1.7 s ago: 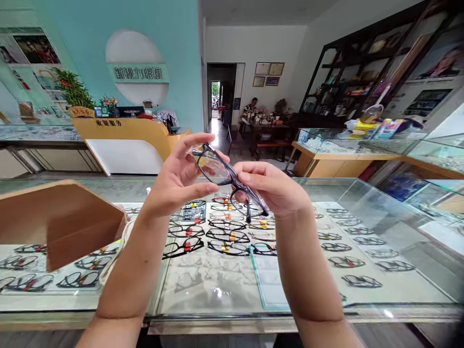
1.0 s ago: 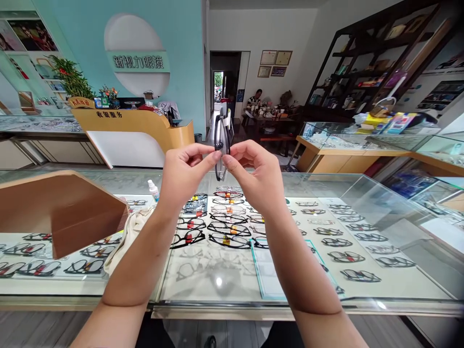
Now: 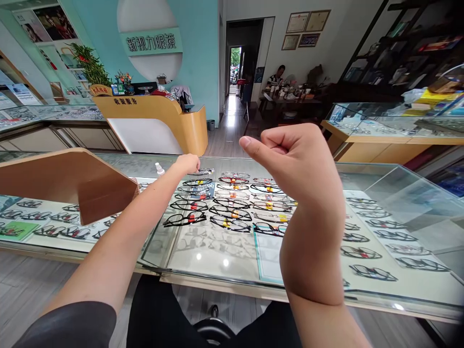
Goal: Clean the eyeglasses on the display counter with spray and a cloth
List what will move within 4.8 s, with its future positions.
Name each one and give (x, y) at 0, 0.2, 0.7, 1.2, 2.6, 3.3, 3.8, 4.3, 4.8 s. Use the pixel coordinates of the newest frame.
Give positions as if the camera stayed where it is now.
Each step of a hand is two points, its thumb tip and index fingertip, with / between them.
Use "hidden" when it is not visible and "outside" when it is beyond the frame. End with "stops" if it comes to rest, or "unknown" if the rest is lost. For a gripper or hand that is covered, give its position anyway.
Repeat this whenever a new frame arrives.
white drawer with wooden front: (228, 286) (228, 286) (228, 286) (229, 304) (226, 322) stops
left hand: (198, 174)/(197, 171) (199, 176)/(198, 173) (202, 175)/(201, 171) (204, 290)/(204, 303) outside outside outside outside outside
right hand: (235, 139)/(293, 160) (232, 144)/(290, 160) (269, 103)/(294, 177) (272, 249)/(320, 279) (340, 250)/(345, 259) (339, 247)/(346, 261) (337, 246)/(345, 260) (339, 246)/(348, 260) (315, 240)/(315, 242)

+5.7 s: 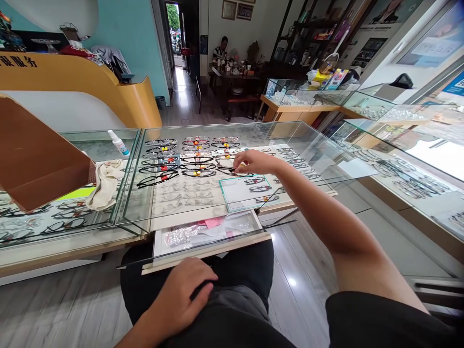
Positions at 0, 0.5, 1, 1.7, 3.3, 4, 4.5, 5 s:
black eyeglasses: (234, 172) (233, 218) (229, 229) (237, 200) (236, 200) (237, 200) (238, 202) (240, 202)
left hand: (207, 284)/(217, 276) (177, 233)/(172, 220) (177, 239)/(156, 220) (173, 237)/(153, 220) (173, 236)/(154, 220) unknown
right hand: (233, 172)/(234, 173) (236, 221)/(235, 221) (233, 227)/(233, 226) (241, 200)/(241, 201) (238, 202)/(239, 199) (242, 201)/(241, 202) (243, 200)/(243, 203) (241, 200)/(237, 198)

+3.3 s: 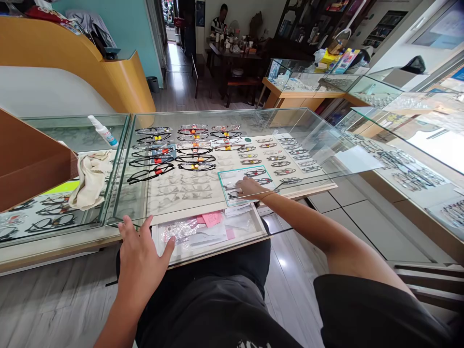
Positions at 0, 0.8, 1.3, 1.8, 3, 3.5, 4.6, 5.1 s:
brownish eyeglasses with yellow tag: (228, 147) (228, 147) (228, 147) (228, 147) hidden (220, 220) (230, 172) (233, 175)

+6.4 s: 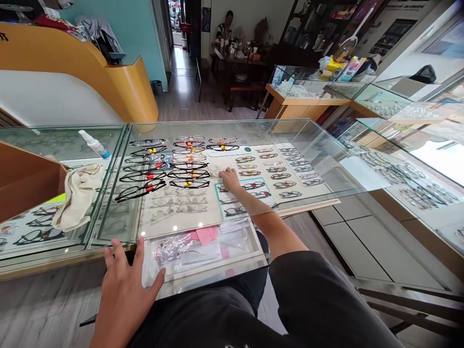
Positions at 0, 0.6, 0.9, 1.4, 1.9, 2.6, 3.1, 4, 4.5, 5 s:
black eyeglasses with yellow tag: (223, 147) (223, 147) (223, 147) (223, 147) (223, 147) (219, 146) (222, 150) (208, 259) (161, 227) (214, 168)
left hand: (158, 266)/(138, 239) (157, 266)/(137, 237) (158, 264)/(138, 236) (158, 262)/(138, 236) (159, 261)/(139, 235) (162, 261)/(141, 232) (163, 259)/(142, 231) (163, 266)/(137, 239) (163, 265)/(135, 240) (163, 267)/(133, 243)
right hand: (225, 179)/(220, 178) (226, 181)/(227, 178) (224, 184)/(226, 178) (208, 185)/(207, 184) (208, 260)/(204, 266) (221, 144)/(222, 142) (219, 151)/(223, 147) (211, 251)/(214, 252) (172, 225)/(162, 224) (206, 178)/(205, 170)

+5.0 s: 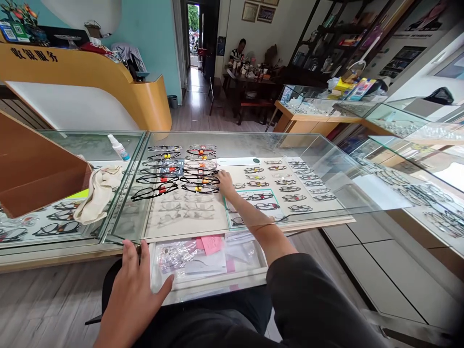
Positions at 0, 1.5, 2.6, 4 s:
black eyeglasses with yellow tag: (223, 176) (232, 173) stops
left hand: (168, 270)/(142, 242) (163, 280)/(144, 245) (164, 273)/(141, 243) (201, 187)/(200, 185)
right hand: (215, 185)/(214, 178) (228, 178)/(230, 174) (173, 229)/(172, 221) (264, 178)/(264, 185)

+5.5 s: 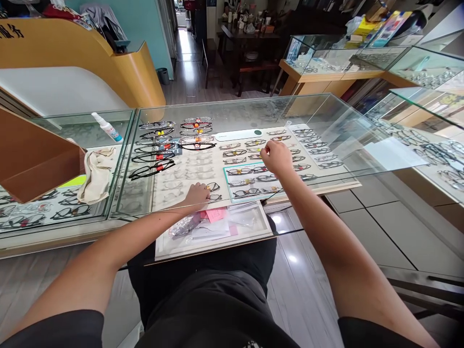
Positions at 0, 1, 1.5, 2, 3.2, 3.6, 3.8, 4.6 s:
dark-rimmed eyeglasses with orange tag: (198, 145) (198, 145) (198, 145) (199, 145) (224, 231) (221, 221) (212, 195) (209, 177)
left hand: (209, 200)/(208, 201) (218, 199)/(213, 192) (232, 221)/(224, 225) (199, 147)/(196, 146) (216, 231)/(214, 232) (215, 221)/(214, 221) (208, 200)/(208, 200) (207, 179)/(207, 179)

